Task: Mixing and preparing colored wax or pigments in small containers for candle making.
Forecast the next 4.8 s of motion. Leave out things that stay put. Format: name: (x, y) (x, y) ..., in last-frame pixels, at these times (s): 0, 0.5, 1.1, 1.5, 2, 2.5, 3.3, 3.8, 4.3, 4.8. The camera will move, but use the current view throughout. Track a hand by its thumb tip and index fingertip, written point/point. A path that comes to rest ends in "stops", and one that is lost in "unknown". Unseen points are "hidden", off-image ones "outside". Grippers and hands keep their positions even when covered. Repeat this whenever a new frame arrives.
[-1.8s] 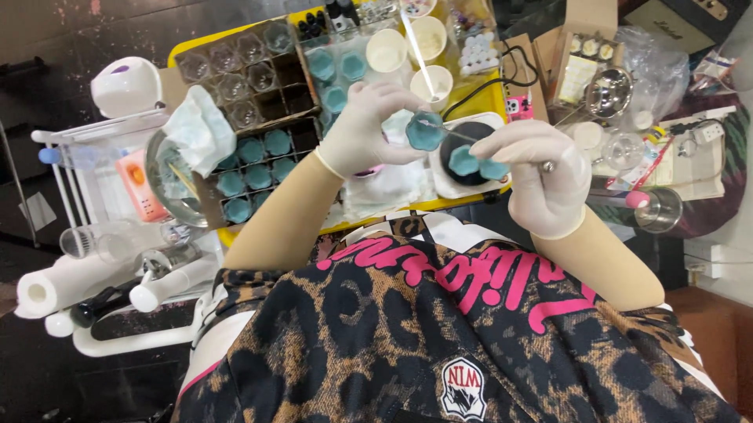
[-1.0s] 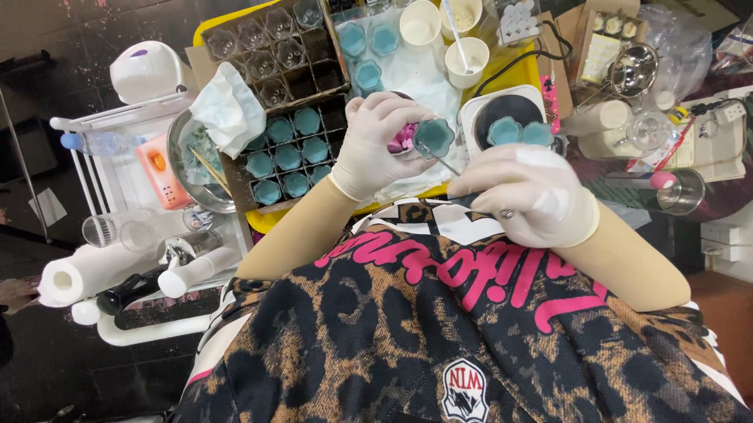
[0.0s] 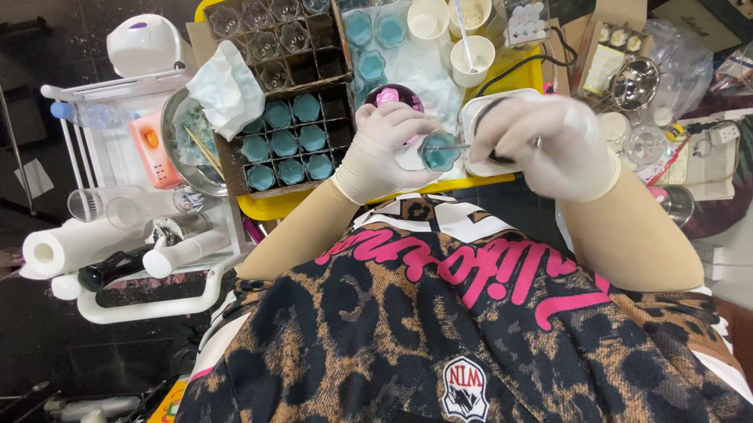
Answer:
small faceted glass candle cup: (439, 152) (431, 144) (426, 144) (427, 146) (426, 146) stops
thin metal stirring spatula: (480, 146) (493, 123) (489, 128) (495, 129) (494, 130) (488, 142) (486, 152) (487, 162) (487, 155) (479, 151)
left hand: (435, 178)/(436, 134) (429, 167)/(427, 126) (427, 163)/(421, 129) (426, 165)/(420, 130) (428, 165)/(420, 132) (428, 161)/(416, 127) (428, 158)/(406, 130) (430, 157)/(406, 133) (429, 158)/(407, 132) (430, 155)/(410, 128)
right hand: (505, 139)/(507, 148) (532, 109)/(551, 100) (523, 127)/(529, 125) (536, 127)/(538, 124) (536, 130)/(538, 131) (530, 155)/(539, 148) (523, 167)/(530, 168) (517, 175)/(519, 182) (519, 167)/(525, 163) (504, 166)/(514, 167)

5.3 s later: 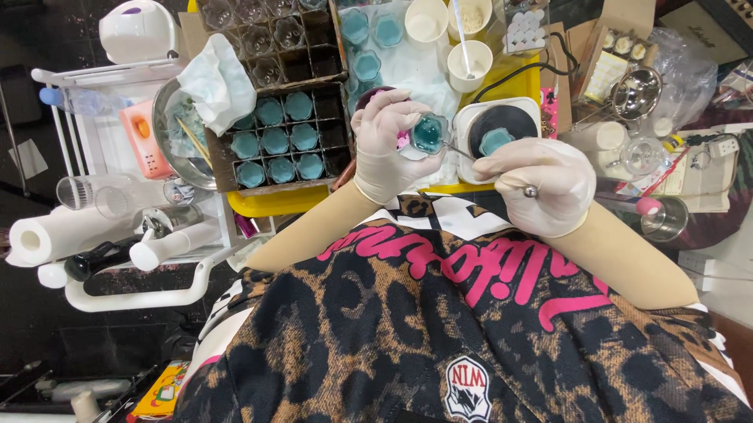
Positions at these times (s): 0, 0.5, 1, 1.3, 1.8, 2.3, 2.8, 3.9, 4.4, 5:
small faceted glass candle cup: (429, 133) (431, 133) (415, 136) (388, 130) hidden hidden hidden (376, 112) stops
thin metal stirring spatula: (480, 163) (471, 152) (500, 123) (470, 107) (458, 107) (454, 110) (452, 113) (445, 123) (451, 116) (451, 117)
left hand: (437, 147)/(417, 121) (439, 150)/(426, 120) (427, 150)/(414, 117) (402, 150)/(383, 113) (377, 137)/(361, 107) (367, 111)/(366, 106) (364, 100)/(361, 95) (363, 100)/(373, 81) (354, 130)/(370, 93) (355, 138)/(369, 92)
right hand: (492, 180)/(507, 176) (491, 158)/(507, 147) (550, 99)/(576, 97) (518, 89)/(526, 88) (496, 93)/(502, 98) (490, 97)/(495, 99) (484, 101)/(489, 103) (474, 131)/(485, 132) (493, 113)/(501, 113) (489, 117)/(498, 117)

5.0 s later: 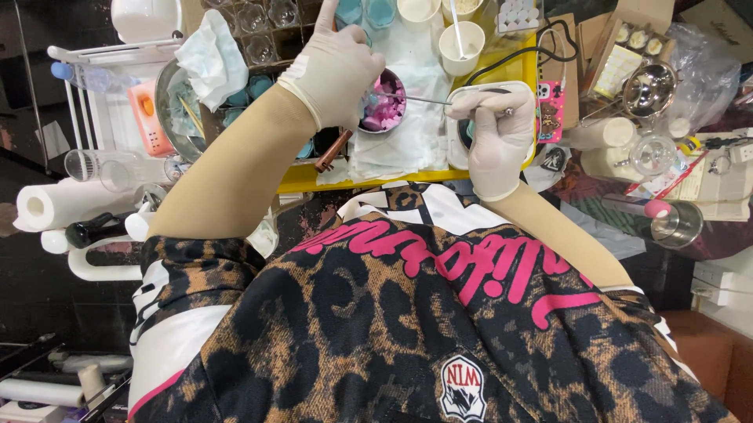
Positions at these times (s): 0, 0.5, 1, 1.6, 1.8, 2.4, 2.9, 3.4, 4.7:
thin metal stirring spatula: (440, 102) (436, 102) (436, 121) (433, 95) (426, 108) (442, 101) (445, 109) stops
left hand: (347, 121)/(362, 74) (348, 101)/(361, 72) (352, 80)/(355, 69) (355, 90)/(350, 75) (357, 101)/(350, 69) (349, 92)/(354, 74) (356, 80)/(356, 67) stops
right hand: (478, 103)/(488, 104) (468, 107)/(478, 110) (468, 131)/(476, 131) (490, 93)/(485, 85) (482, 105)/(481, 98) (502, 96)/(501, 84) (499, 104)/(498, 97) (502, 104)/(501, 94) (498, 117)/(487, 110)

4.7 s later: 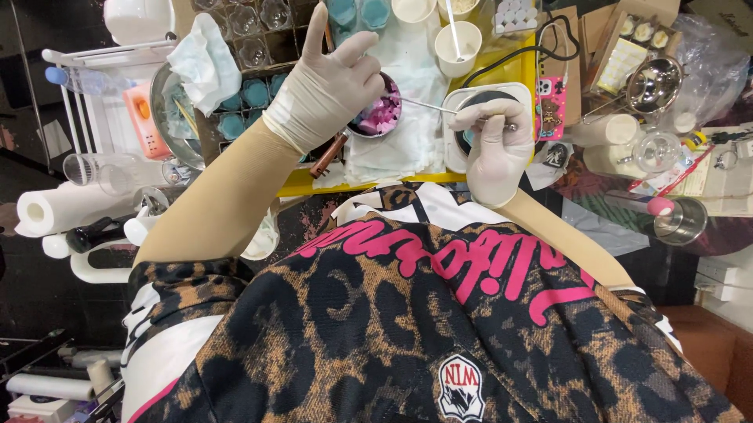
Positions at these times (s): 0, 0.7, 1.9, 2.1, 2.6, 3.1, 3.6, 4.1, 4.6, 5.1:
small faceted glass candle cup: hidden (357, 99) (310, 79) (304, 77) (297, 83) (307, 84) (313, 88) (318, 92) (325, 97) (339, 109)
thin metal stirring spatula: (445, 110) (446, 105) (408, 126) (405, 125) (418, 129) (419, 120) (433, 127) (423, 129) (444, 126) (415, 106)
left hand: (355, 84)/(354, 87) (356, 112)/(353, 85) (318, 101)/(307, 61) (312, 99)/(300, 61) (309, 102)/(296, 69) (319, 104)/(306, 71) (325, 109)/(311, 73) (329, 112)/(313, 76) (335, 115)/(324, 82) (348, 128)/(342, 93)
right hand: (497, 117)/(487, 110) (525, 103)/(511, 98) (439, 142)/(443, 139) (435, 145)/(440, 145) (461, 146)/(466, 148) (449, 126)/(455, 115) (474, 136)/(480, 128) (456, 139)/(459, 137) (491, 138)/(496, 133) (449, 108)/(444, 108)

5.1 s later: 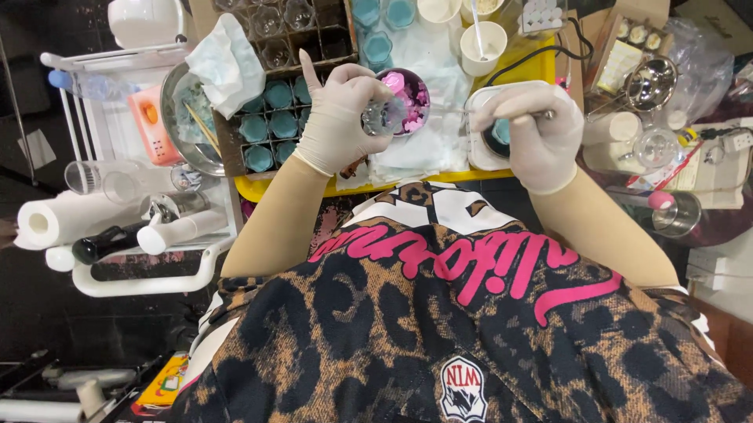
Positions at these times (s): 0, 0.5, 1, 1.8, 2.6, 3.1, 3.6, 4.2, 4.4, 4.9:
small faceted glass candle cup: (384, 115) (386, 109) (389, 106) (377, 94) (377, 92) (378, 89) (377, 95) (375, 99) (376, 96) (374, 93)
thin metal stirring spatula: (475, 113) (473, 100) (468, 104) (445, 127) (454, 120) (451, 120) (446, 125) (441, 122) (439, 128) (440, 134)
left hand: (391, 134)/(388, 100) (389, 131)/(386, 94) (366, 89)/(372, 86) (375, 111)/(371, 87) (375, 96)/(371, 88) (366, 96)/(366, 86) (369, 104)/(368, 85) (361, 107)/(360, 83) (360, 97)/(361, 84) (357, 104)/(368, 79)
right hand: (512, 114)/(505, 115) (513, 92)/(514, 95) (508, 109)/(503, 112) (501, 136)/(498, 134) (511, 130)/(510, 124) (506, 127)/(499, 114) (491, 134)/(482, 132) (489, 129)/(481, 129) (480, 136)/(475, 134) (482, 144)/(475, 143)

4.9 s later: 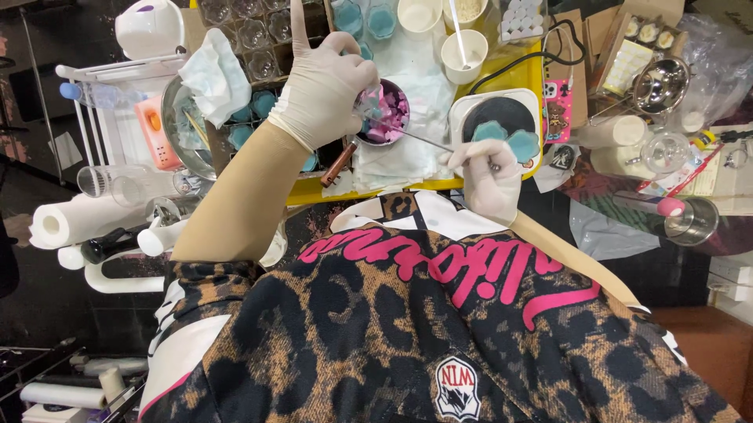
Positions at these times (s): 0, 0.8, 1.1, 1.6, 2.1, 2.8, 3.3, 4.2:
small faceted glass candle cup: (369, 103) (384, 107) (396, 103) hidden hidden hidden (357, 92) (363, 100)
thin metal stirring spatula: (435, 145) (440, 132) (441, 129) (443, 129) (449, 123) (443, 114) (442, 123) (460, 141)
left hand: (354, 115)/(364, 90) (359, 99)/(363, 91) (358, 106)/(360, 97) (360, 93)/(367, 89) (363, 94)/(367, 89) (363, 84)/(365, 84) (360, 112)/(363, 75) (371, 121)/(366, 83)
right hand: (478, 154)/(470, 154) (479, 143)/(469, 141) (476, 133)/(464, 122) (481, 134)/(467, 124) (491, 122)/(475, 119) (484, 112)/(466, 109) (482, 131)/(475, 121) (493, 151)/(488, 144)

